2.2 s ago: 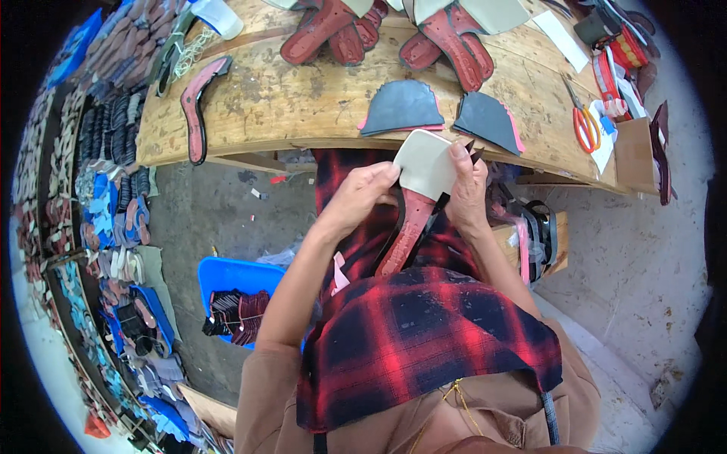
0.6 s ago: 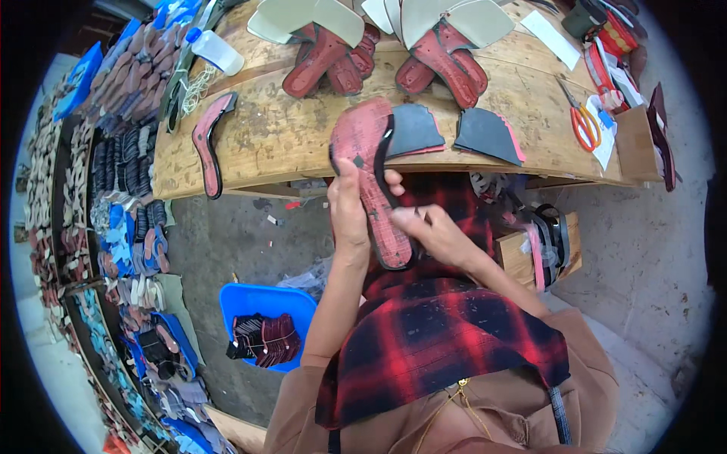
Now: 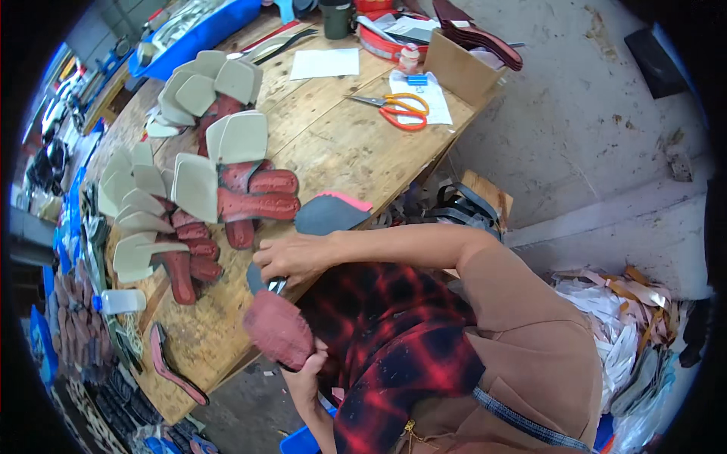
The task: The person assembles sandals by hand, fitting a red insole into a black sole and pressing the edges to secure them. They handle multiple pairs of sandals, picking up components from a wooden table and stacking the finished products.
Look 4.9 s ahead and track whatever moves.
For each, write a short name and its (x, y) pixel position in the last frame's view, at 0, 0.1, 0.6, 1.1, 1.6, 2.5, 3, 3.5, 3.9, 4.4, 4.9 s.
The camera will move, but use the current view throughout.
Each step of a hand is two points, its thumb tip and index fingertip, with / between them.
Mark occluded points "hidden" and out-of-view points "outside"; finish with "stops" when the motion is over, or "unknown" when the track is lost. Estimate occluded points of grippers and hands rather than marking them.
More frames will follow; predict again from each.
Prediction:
red insole with cream pad and black edging: (284, 335) (306, 314) (313, 299) (302, 303) (296, 305) (295, 305) (297, 303) (296, 303) (305, 298) (323, 325) (321, 298)
black thread snips: (276, 285) (274, 285) (269, 261) (358, 152) (417, 92) (419, 93) (418, 74) (417, 56) (368, 129) (281, 288) (273, 259)
orange-handled scissors: (395, 109) (395, 109) (395, 109) (384, 113) (375, 112) stops
left hand: (321, 358)/(312, 342) (336, 336)/(317, 325) (325, 319)/(306, 290) (324, 322)/(286, 296) (320, 320)/(278, 303) (319, 319)/(279, 302) (320, 319)/(280, 301) (319, 319)/(280, 301) (326, 316)/(288, 293) (343, 346)/(326, 334) (323, 317)/(311, 297)
right hand: (288, 291)/(273, 281) (286, 292)/(272, 280) (273, 269)/(263, 256) (396, 124)/(407, 118) (416, 96)/(419, 92) (417, 96)/(421, 91) (428, 79)/(432, 75) (419, 61)/(424, 59) (423, 55)/(425, 56) (288, 290)/(269, 278) (274, 266)/(268, 258)

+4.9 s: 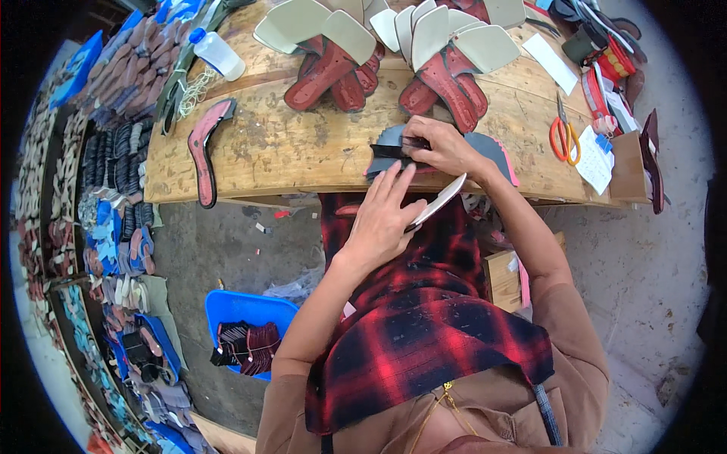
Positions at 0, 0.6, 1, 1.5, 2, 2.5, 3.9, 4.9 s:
red insole with cream pad and black edging: (429, 210) (391, 219) (378, 213) (419, 217) (415, 218) (399, 217) (197, 133) (196, 146)
black thread snips: (416, 144) (448, 237) (473, 189) (469, 188) (471, 192) (459, 192) hidden (630, 316)
dark grey toe cover piece: (392, 151) (409, 186) (420, 185) (414, 181) (414, 184) (386, 191) hidden hidden
long black and grey strip: hidden hidden hidden hidden hidden hidden (547, 258) (610, 293)
long black and grey strip: hidden hidden hidden hidden hidden hidden (553, 258) (629, 294)
left hand: (412, 226)/(424, 202) (420, 231)/(418, 214) (372, 211)/(390, 200) (413, 247)/(423, 233) (409, 244)/(420, 231) (407, 234)/(401, 216) (196, 150)/(178, 147) (529, 295)/(541, 272)
right hand: (412, 150)/(412, 140) (438, 213)/(436, 204) (456, 179)/(446, 192) (455, 184)/(435, 186) (456, 183)/(444, 199) (438, 188)/(434, 196) (525, 274)/(518, 279) (622, 303)/(617, 283)

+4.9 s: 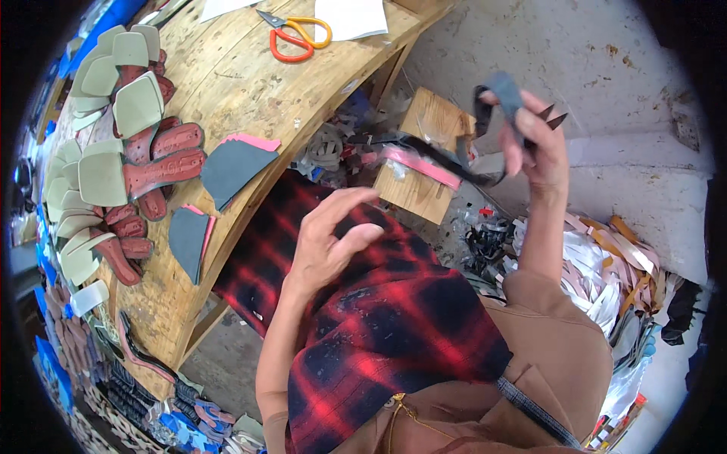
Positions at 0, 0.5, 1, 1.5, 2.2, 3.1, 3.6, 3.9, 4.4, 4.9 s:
black thread snips: (549, 119) hidden hidden hidden (569, 48) hidden hidden hidden hidden hidden
long black and grey strip: (483, 125) (275, 271) (306, 240) (333, 214) (350, 234) (294, 304) (281, 310) stops
long black and grey strip: (505, 102) (464, 145) (429, 180) (402, 207) (524, 145) (385, 192) (282, 280) (227, 278) (220, 337) (220, 377)
left hand: (379, 235)/(373, 194) (263, 247)/(279, 242) (318, 242)/(327, 234) (318, 227)/(331, 230) (245, 385)/(247, 380) (363, 238)/(364, 209) (246, 318)/(263, 200) (217, 331)/(225, 267) (157, 347)/(158, 335) (135, 450)/(127, 437)
right hand: (517, 117)/(485, 99) (299, 295)/(290, 287) (313, 228)/(329, 232) (331, 238)/(335, 240) (574, 44)/(566, 37) (402, 177)/(413, 183) (280, 268)/(288, 270) (241, 286)/(237, 279) (301, 302)/(307, 283) (322, 206)/(314, 198)

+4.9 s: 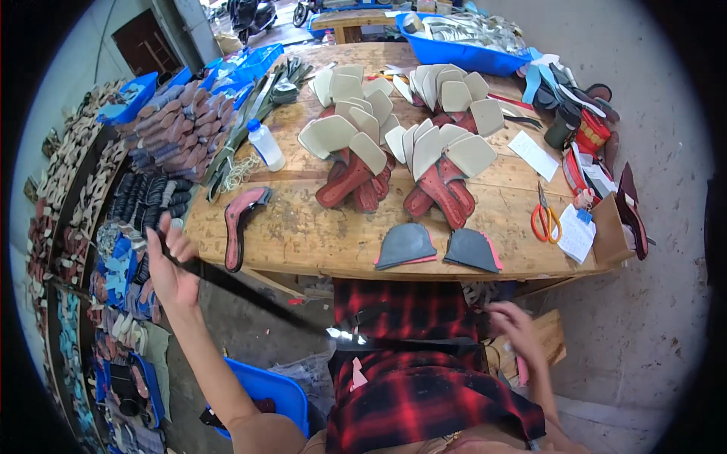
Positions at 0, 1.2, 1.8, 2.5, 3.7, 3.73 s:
red insole with cream pad: (353, 174) (353, 174) (353, 174) (353, 160) (424, 296) (424, 296)
long black and grey strip: (307, 323) (378, 348) (434, 300) (456, 312) (492, 312) (492, 312)
left hand: (148, 230)/(164, 219) (187, 275)/(186, 274) (422, 294)/(420, 299) (357, 181)/(344, 174) (437, 287)/(436, 280) (436, 287)/(435, 280)
right hand: (494, 318)/(490, 310) (614, 332)/(620, 334) (428, 282)/(425, 284) (446, 284)/(441, 292) (450, 267)/(448, 273) (448, 269)/(447, 274)

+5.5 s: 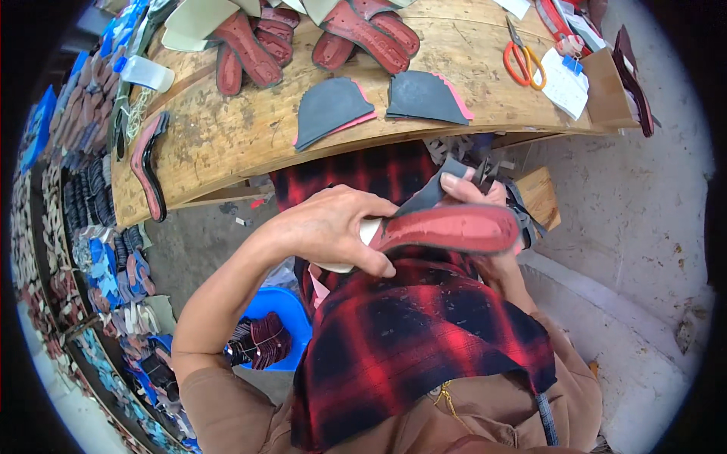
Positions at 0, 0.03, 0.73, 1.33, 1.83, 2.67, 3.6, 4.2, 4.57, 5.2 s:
red insole with cream pad: (403, 232) (401, 225) (408, 231) (410, 225) (418, 234) (419, 215) (381, 231) (439, 138) (444, 179) (216, 183)
black thread snips: (485, 176) (483, 177) (461, 150) (483, 151) (480, 149) hidden (496, 107) hidden hidden hidden
long black and grey strip: (437, 190) (435, 186) (423, 181) (433, 180) (438, 183) (463, 151) (445, 147) (503, 111) (508, 150) (361, 126)
left hand: (385, 272)/(394, 215) (385, 271)/(394, 214) (417, 266)/(434, 216) (416, 259)/(430, 212) (421, 261)/(436, 215) (412, 201)/(403, 210) (421, 259)/(418, 178) (475, 112)/(438, 60) (446, 95)/(442, 84) (273, 144)/(267, 133)
right hand: (457, 178)/(460, 190) (460, 175)/(460, 188) (439, 146)/(420, 155) (456, 151)/(455, 166) (449, 153)/(447, 164) (488, 145)/(469, 163) (468, 92)/(448, 100) (482, 103)/(480, 90) (493, 144)/(475, 135) (278, 242)/(270, 135)

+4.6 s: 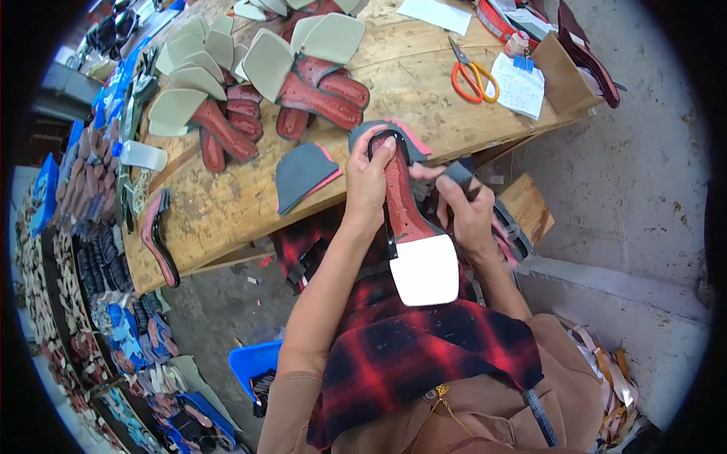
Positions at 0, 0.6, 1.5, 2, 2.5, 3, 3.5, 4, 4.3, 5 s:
red insole with cream pad: (407, 218) (215, 254) (312, 288) (317, 290) (294, 298) (299, 311) (278, 338) (326, 271) (333, 283) (271, 241)
black thread snips: hidden hidden hidden (346, 227) hidden hidden hidden hidden hidden (306, 205)
long black and grey strip: (457, 176) (319, 191) (335, 291) (317, 245) (282, 254) (293, 272) (317, 278) (344, 285) (351, 294) (293, 246)
left hand: (394, 140)/(391, 129) (256, 216)/(251, 206) (327, 316)/(312, 274) (338, 329)/(315, 281) (323, 336)/(291, 271) (324, 347)/(296, 284) (304, 361)/(280, 309) (296, 257)/(319, 268) (330, 311)/(337, 315) (230, 224)/(251, 217)
right hand: (441, 175)/(424, 171) (263, 296)/(244, 215) (317, 256)/(312, 251) (326, 236)/(327, 241) (288, 243)/(295, 250) (309, 266)/(310, 284) (295, 296)/(298, 306) (318, 225)/(312, 218) (315, 243)/(314, 241) (281, 227)/(285, 226)

